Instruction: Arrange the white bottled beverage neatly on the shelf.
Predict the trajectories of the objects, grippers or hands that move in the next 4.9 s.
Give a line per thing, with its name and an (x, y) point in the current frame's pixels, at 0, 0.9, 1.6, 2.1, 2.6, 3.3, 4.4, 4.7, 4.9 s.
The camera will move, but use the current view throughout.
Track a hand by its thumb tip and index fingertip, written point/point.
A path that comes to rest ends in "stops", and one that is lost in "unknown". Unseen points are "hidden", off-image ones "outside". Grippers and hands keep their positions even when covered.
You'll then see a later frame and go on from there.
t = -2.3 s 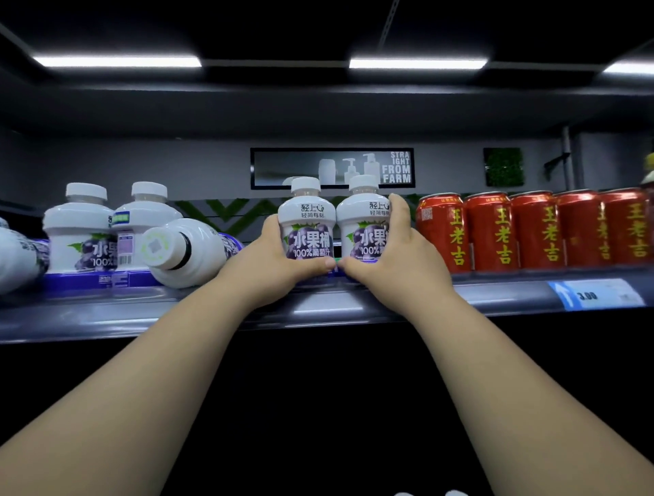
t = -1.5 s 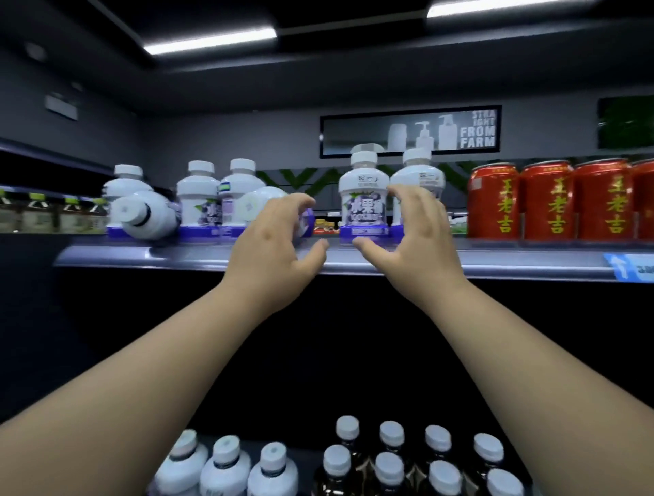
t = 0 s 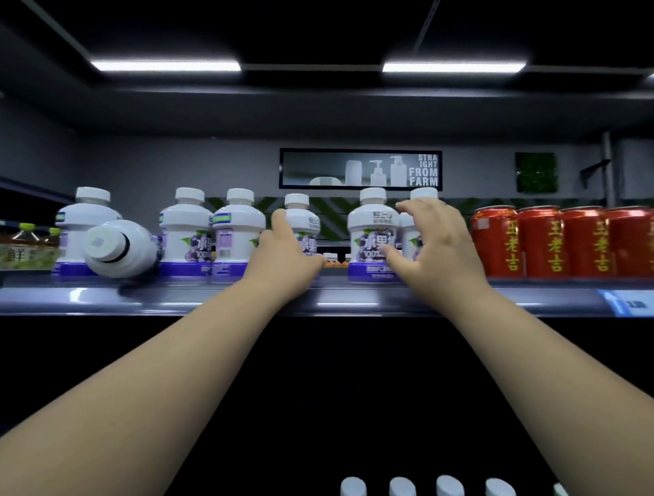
white bottle with purple label: (297, 233) (324, 232) stops
white bottle with purple label: (238, 233) (238, 233) (238, 233) (238, 233) (238, 232) (245, 233) (258, 234) (274, 234) (274, 234)
white bottle with purple label: (187, 233) (187, 233) (187, 233) (187, 233) (187, 233) (189, 232) (210, 233) (225, 231) (225, 233)
left hand: (322, 258)/(284, 215) (340, 256)/(294, 226) (363, 261)/(306, 226) (300, 264)/(272, 217) (200, 283)/(186, 240) (219, 260)/(165, 197) (218, 256)/(181, 213) (230, 254)/(197, 209) (217, 267)/(200, 216)
right hand: (386, 247)/(400, 210) (409, 259)/(437, 203) (415, 255)/(470, 197) (382, 260)/(414, 214) (204, 259)/(266, 208) (215, 264)/(281, 203) (227, 262)/(279, 204) (248, 279)/(289, 225) (245, 278)/(281, 229)

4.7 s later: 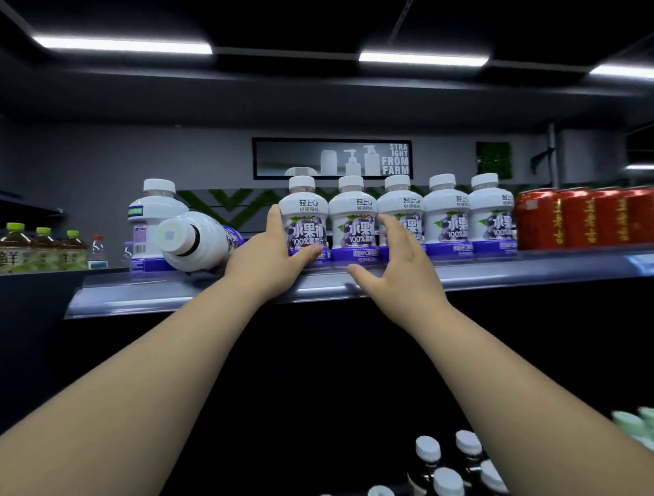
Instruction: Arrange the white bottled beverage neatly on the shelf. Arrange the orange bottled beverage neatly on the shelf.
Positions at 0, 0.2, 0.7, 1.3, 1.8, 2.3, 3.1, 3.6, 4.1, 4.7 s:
white bottle with purple label: (197, 242) (197, 242) (197, 242) (210, 219) (221, 226) (220, 224) (222, 224) (250, 224) stops
white bottle with purple label: (155, 225) (155, 225) (155, 225) (157, 225) (164, 227) (165, 226) (171, 227) (192, 226) stops
left hand: (320, 242)/(274, 199) (321, 254)/(289, 205) (183, 265)/(167, 230) (153, 251)/(130, 207) (178, 247)/(127, 210) (182, 246)/(118, 215) (185, 245)/(151, 240) (196, 254)/(184, 234) (213, 299)/(192, 238) outside
right hand: (350, 263)/(380, 211) (354, 262)/(379, 215) (223, 283)/(243, 229) (181, 221)/(213, 196) (195, 248)/(251, 196) (182, 259)/(243, 196) (193, 256)/(245, 183) (229, 286)/(253, 230) (243, 311)/(267, 244) outside

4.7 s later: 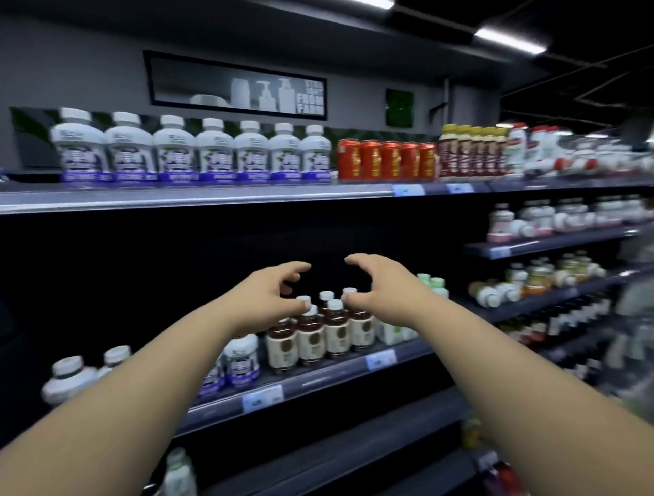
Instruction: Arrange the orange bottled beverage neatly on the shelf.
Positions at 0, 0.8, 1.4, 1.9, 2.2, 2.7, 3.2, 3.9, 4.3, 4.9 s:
white bottle with orange label: (506, 291) (506, 291) (506, 291) (506, 291) (507, 288) (501, 289) (501, 286) (488, 290) (490, 289) (496, 286)
left hand: (310, 305)/(310, 264) (489, 292)/(491, 273) (546, 289)/(541, 275) (518, 299)/(503, 288) (514, 298)/(496, 290) (503, 296)/(490, 297) (486, 274)/(477, 270) (491, 302)/(468, 287) (493, 304)/(471, 291) (510, 297)/(503, 290)
right hand: (342, 295)/(346, 254) (513, 291)/(517, 267) (573, 286)/(571, 269) (530, 294)/(530, 283) (519, 295)/(522, 288) (508, 293)/(515, 291) (504, 271)/(505, 265) (497, 300)/(491, 284) (497, 301)/(492, 288) (522, 293)/(516, 281)

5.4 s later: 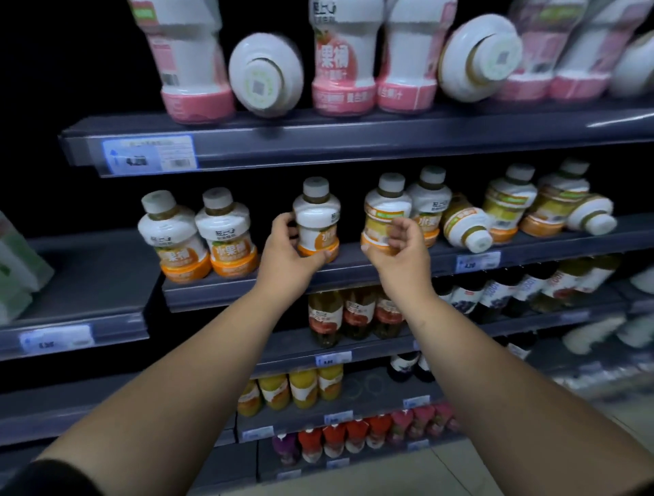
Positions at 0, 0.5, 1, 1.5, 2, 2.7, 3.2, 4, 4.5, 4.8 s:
white bottle with orange label: (317, 219) (315, 221) (307, 221) (297, 224) (294, 225) (275, 227) stops
white bottle with orange label: (386, 215) (364, 218) (351, 219) (346, 221) (339, 221) (321, 223) stops
white bottle with orange label: (428, 206) (428, 206) (428, 206) (428, 206) (428, 206) (428, 206) (428, 206) (408, 209) (388, 214) (389, 216)
white bottle with orange label: (466, 225) (466, 225) (466, 225) (466, 225) (466, 225) (466, 225) (462, 220) (457, 216) (430, 209) (428, 212)
left hand: (330, 253)/(295, 216) (338, 235)/(298, 218) (333, 245)/(295, 220) (312, 249)/(284, 229) (297, 253)/(271, 227) (290, 270)/(276, 254) (406, 246)/(384, 216) (425, 223)/(391, 201) (405, 230)/(373, 204) (412, 235)/(376, 215)
right hand: (364, 245)/(389, 221) (363, 243)/(389, 210) (349, 247)/(382, 202) (338, 255)/(359, 216) (334, 256)/(348, 221) (314, 259)/(334, 221) (451, 232)/(468, 210) (455, 233)/(480, 216) (427, 202)/(442, 175) (423, 235)/(445, 200)

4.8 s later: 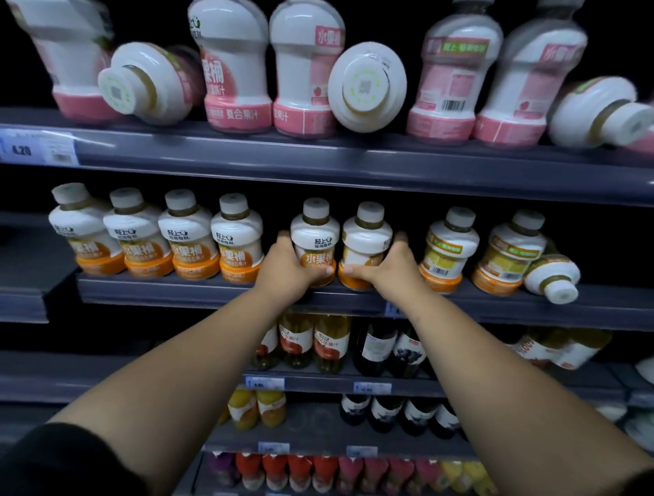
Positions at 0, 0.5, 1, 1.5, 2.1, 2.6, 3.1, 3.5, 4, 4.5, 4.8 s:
white bottle with orange label: (315, 242) (304, 243) (286, 241) stops
white bottle with orange label: (365, 245) (358, 246) (335, 245) stops
white bottle with orange label: (449, 251) (449, 251) (449, 251) (449, 251) (453, 251) (439, 250) (420, 248) (413, 246) (412, 248) (409, 249) (401, 248)
white bottle with orange label: (512, 253) (512, 253) (512, 253) (512, 253) (511, 253) (501, 251) (479, 251) (459, 248) (464, 251) (456, 251) (442, 250)
left hand: (333, 267)/(301, 240) (315, 269)/(291, 247) (284, 274)/(274, 254) (387, 285)/(375, 259) (472, 270)/(430, 235) (452, 271)/(429, 245) (431, 272)/(391, 237) (427, 269)/(395, 247) (419, 275)/(389, 248) (405, 272)/(381, 252) (386, 270)/(368, 252)
right hand: (345, 269)/(385, 235) (347, 276)/(376, 246) (324, 276)/(349, 245) (391, 281)/(413, 251) (489, 288)/(535, 248) (481, 271)/(515, 249) (460, 278)/(490, 256) (447, 279)/(490, 247) (444, 285)/(468, 254) (433, 285)/(456, 253) (419, 286)/(439, 254)

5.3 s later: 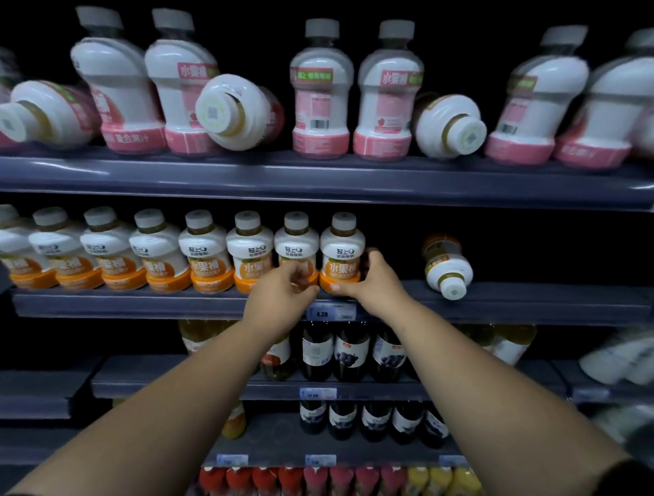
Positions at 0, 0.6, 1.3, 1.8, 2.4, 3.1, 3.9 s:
white bottle with orange label: (447, 267) (448, 256) (428, 264) (403, 266) (399, 260) (386, 256) (384, 255)
left hand: (317, 286)/(310, 277) (390, 294)/(382, 280) (370, 272)/(360, 256) (359, 259)/(341, 232) (350, 266)/(338, 227) (340, 272)/(343, 239) (337, 277)/(342, 236)
right hand: (324, 288)/(352, 258) (433, 263)/(450, 243) (417, 283)/(446, 264) (395, 286)/(420, 282) (403, 230)/(425, 229) (375, 280)/(399, 234) (365, 285)/(393, 260)

